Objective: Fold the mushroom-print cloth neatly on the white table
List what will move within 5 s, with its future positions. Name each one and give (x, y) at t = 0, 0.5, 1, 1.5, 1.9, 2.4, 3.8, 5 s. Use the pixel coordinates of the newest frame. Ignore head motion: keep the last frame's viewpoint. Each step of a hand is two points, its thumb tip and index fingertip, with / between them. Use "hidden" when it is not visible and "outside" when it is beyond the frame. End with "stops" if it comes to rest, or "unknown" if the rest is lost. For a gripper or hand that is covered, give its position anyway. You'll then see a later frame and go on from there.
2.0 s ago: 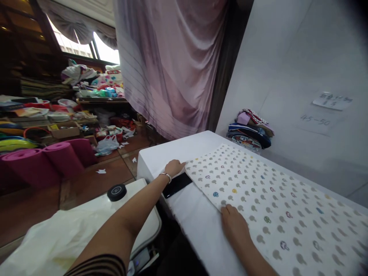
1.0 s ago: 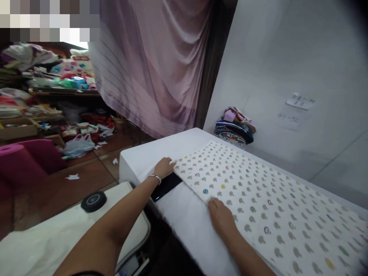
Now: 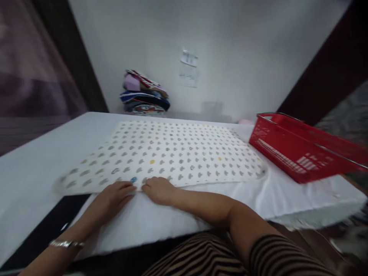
left hand: (131, 194)/(135, 190) (183, 185)/(186, 183) (203, 182)/(208, 182) (208, 180)/(208, 181) (205, 180)/(206, 182) (204, 177)/(205, 179) (205, 181)/(205, 185) (213, 180)/(218, 182)
right hand: (146, 191)/(147, 190) (198, 183)/(198, 184) (247, 178)/(243, 179) (250, 179)/(246, 181) (249, 178)/(247, 181) (249, 176)/(247, 179) (249, 180)/(247, 180) (255, 180)/(252, 180)

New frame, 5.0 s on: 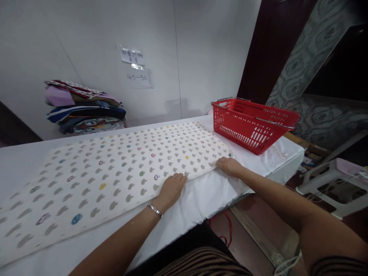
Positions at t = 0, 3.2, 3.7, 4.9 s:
white mushroom-print cloth: (122, 167) (127, 170) (123, 173) (119, 174)
left hand: (178, 184)/(184, 184) outside outside outside
right hand: (220, 167)/(218, 168) (158, 203)/(148, 199) (64, 258)/(53, 260) outside

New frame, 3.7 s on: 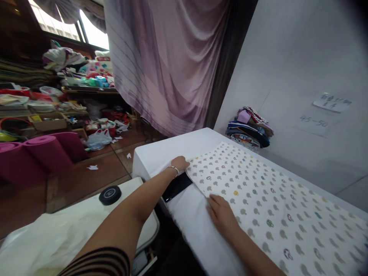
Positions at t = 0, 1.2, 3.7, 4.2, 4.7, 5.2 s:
white mushroom-print cloth: (267, 202) (262, 197) outside outside outside outside
left hand: (190, 164)/(184, 163) (185, 163)/(185, 166) outside outside outside outside
right hand: (210, 208)/(206, 200) (187, 175)/(186, 177) outside outside unknown

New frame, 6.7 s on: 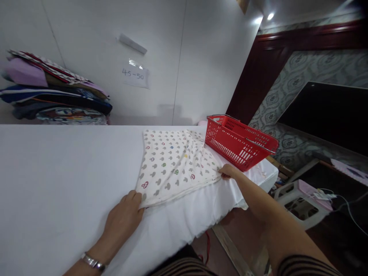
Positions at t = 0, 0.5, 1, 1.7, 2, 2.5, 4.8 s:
white mushroom-print cloth: (178, 163) (178, 163) (178, 160) (176, 161) (177, 160) (178, 159) (165, 161)
left hand: (138, 207)/(140, 206) (136, 206)/(142, 201) (160, 195)/(166, 195) (168, 193)/(175, 193) (176, 188)/(177, 190) (177, 188)/(176, 192) (55, 187)/(60, 164)

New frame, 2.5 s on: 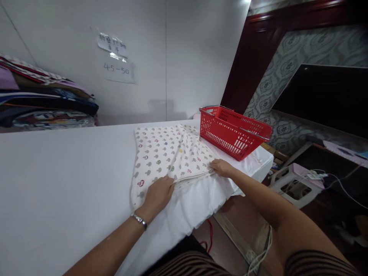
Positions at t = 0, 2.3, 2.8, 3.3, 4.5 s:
white mushroom-print cloth: (171, 156) (155, 159) (130, 158) (81, 86) (100, 186)
left hand: (173, 184)/(173, 188) (28, 200)/(34, 174) outside outside outside

